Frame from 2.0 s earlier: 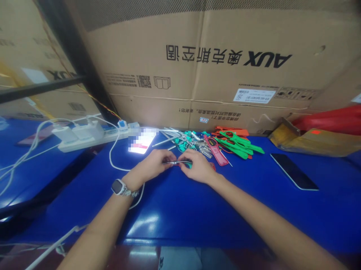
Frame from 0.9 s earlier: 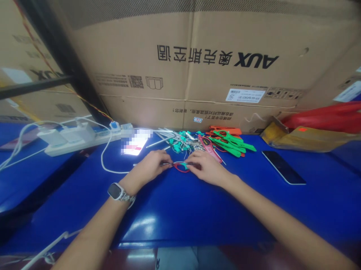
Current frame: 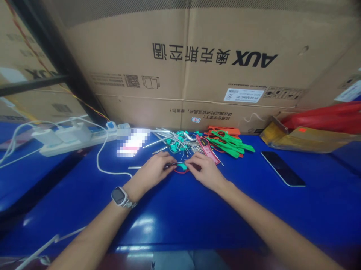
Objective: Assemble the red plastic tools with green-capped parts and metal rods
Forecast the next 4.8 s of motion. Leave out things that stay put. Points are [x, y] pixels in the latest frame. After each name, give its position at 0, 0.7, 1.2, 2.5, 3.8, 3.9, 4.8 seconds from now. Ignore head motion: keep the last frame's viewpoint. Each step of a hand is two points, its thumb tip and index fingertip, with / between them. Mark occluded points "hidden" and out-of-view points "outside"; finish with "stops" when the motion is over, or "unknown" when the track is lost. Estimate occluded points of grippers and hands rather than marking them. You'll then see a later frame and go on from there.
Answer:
red lighter body with metal rod: [180, 168] [180, 168] [180, 169] [183, 169] [192, 166] [192, 166] [189, 165]
red plastic shell cover: [208, 151] [208, 151] [208, 151] [208, 151] [207, 147] [205, 145] [199, 146]
left hand: [177, 167]/[178, 166] [175, 165]/[176, 168] [175, 170]/[175, 170] [180, 174]/[180, 171] [187, 172]/[187, 168] [187, 172]/[188, 167] [189, 172]/[187, 150]
right hand: [187, 164]/[184, 166] [187, 164]/[184, 166] [188, 164]/[185, 167] [189, 166]/[185, 167] [207, 150]/[210, 150] [207, 150]/[210, 151] [197, 151]/[193, 145]

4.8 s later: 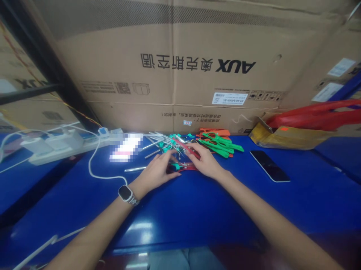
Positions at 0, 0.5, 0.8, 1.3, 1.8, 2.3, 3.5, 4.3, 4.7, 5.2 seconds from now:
red lighter body with metal rod: [180, 167] [174, 168] [174, 169] [173, 169] [173, 168] [173, 170] [170, 168] stops
red plastic shell cover: [188, 149] [180, 148] [180, 157] [180, 163] [178, 165] [178, 168] [173, 166] stops
left hand: [181, 174]/[179, 152] [173, 174]/[171, 157] [176, 173]/[179, 166] [175, 174]/[177, 165] [176, 174]/[174, 167] [174, 175]/[172, 167] [167, 167]/[168, 168] [164, 168]/[169, 167] [166, 167]/[168, 168] [164, 168]/[166, 171]
right hand: [188, 153]/[183, 147] [179, 154]/[177, 144] [178, 164]/[175, 153] [179, 171]/[172, 159] [180, 173]/[171, 162] [178, 176]/[170, 165] [176, 172]/[176, 169] [180, 166]/[179, 169] stops

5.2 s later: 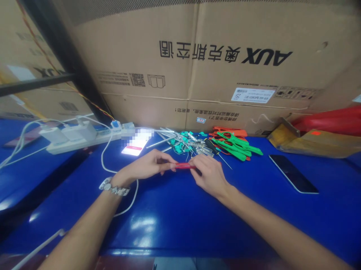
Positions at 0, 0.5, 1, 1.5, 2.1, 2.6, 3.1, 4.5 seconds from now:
red lighter body with metal rod: [182, 167] [183, 165] [184, 164] stops
red plastic shell cover: [185, 165] [187, 163] [187, 161] stops
left hand: [178, 167]/[179, 169] [176, 167]/[180, 163] [175, 164]/[177, 162] [176, 163]/[179, 162] [175, 161]/[178, 158] [176, 160]/[178, 159] [175, 160]/[178, 159] [180, 164]/[182, 161]
right hand: [192, 166]/[190, 169] [193, 166]/[190, 166] [193, 164]/[191, 165] [195, 162]/[192, 166] stops

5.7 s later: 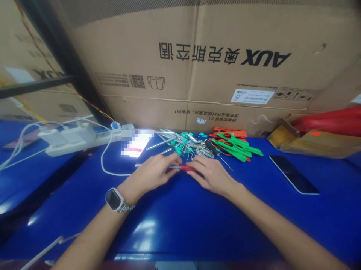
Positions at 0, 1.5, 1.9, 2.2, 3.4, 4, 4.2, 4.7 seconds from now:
red lighter body with metal rod: [185, 170] [189, 150] [192, 147] [189, 151] [190, 165] [193, 169] [192, 167] [195, 169]
red plastic shell cover: [188, 168] [193, 152] [196, 147] [193, 151] [192, 169] [197, 171] [195, 171] [198, 172]
left hand: [178, 169]/[182, 165] [188, 147]/[194, 147] [185, 127]/[190, 133] [182, 131]/[184, 135] [188, 137]/[194, 154] [189, 137]/[195, 151] [188, 137]/[194, 152] [192, 137]/[199, 153]
right hand: [188, 172]/[186, 168] [190, 154]/[186, 153] [194, 151]/[197, 146] [193, 159]/[187, 159] [191, 160]/[186, 167] [193, 160]/[189, 162] [194, 159]/[190, 167] [196, 156]/[192, 160]

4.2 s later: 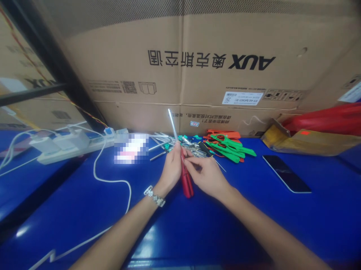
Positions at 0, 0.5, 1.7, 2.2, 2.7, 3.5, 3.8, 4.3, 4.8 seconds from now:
red lighter body with metal rod: [184, 171] [186, 174] [176, 162] [169, 165] [162, 165] [173, 156] [169, 154] stops
red plastic shell cover: [187, 175] [189, 177] [179, 162] [173, 164] [165, 164] [176, 152] [173, 151] stops
left hand: [179, 142]/[186, 156] [183, 142]/[191, 157] [166, 133]/[176, 147] [151, 134]/[164, 152] [137, 137]/[152, 154] [163, 134]/[165, 144] [159, 134]/[163, 146] [155, 134]/[162, 144] [158, 136]/[165, 145]
right hand: [186, 163]/[183, 172] [188, 160]/[184, 164] [178, 177]/[185, 185] [176, 181]/[176, 174] [184, 189]/[173, 170] [188, 168]/[184, 154] [188, 165]/[190, 155] [191, 155]/[189, 161] [190, 154]/[193, 163]

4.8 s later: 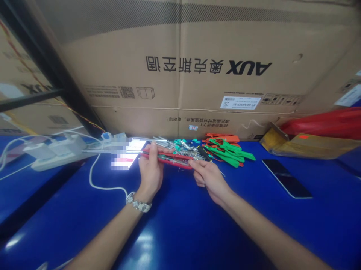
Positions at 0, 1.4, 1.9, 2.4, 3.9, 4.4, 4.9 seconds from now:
red lighter body with metal rod: [168, 161] [167, 164] [167, 164] [164, 162] [174, 179] [177, 182] [182, 180]
red plastic shell cover: [171, 154] [170, 157] [170, 155] [167, 157] [184, 160] [183, 153] [188, 156]
left hand: [156, 142]/[163, 151] [153, 141]/[162, 152] [148, 139]/[159, 151] [145, 139]/[153, 151] [167, 162]/[170, 166] [165, 176]/[171, 175] [182, 185]/[181, 172]
right hand: [188, 160]/[192, 168] [186, 164]/[192, 170] [190, 163]/[194, 176] [184, 166]/[185, 172] [182, 168]/[182, 165] [184, 157]/[184, 146] [187, 177]/[187, 177]

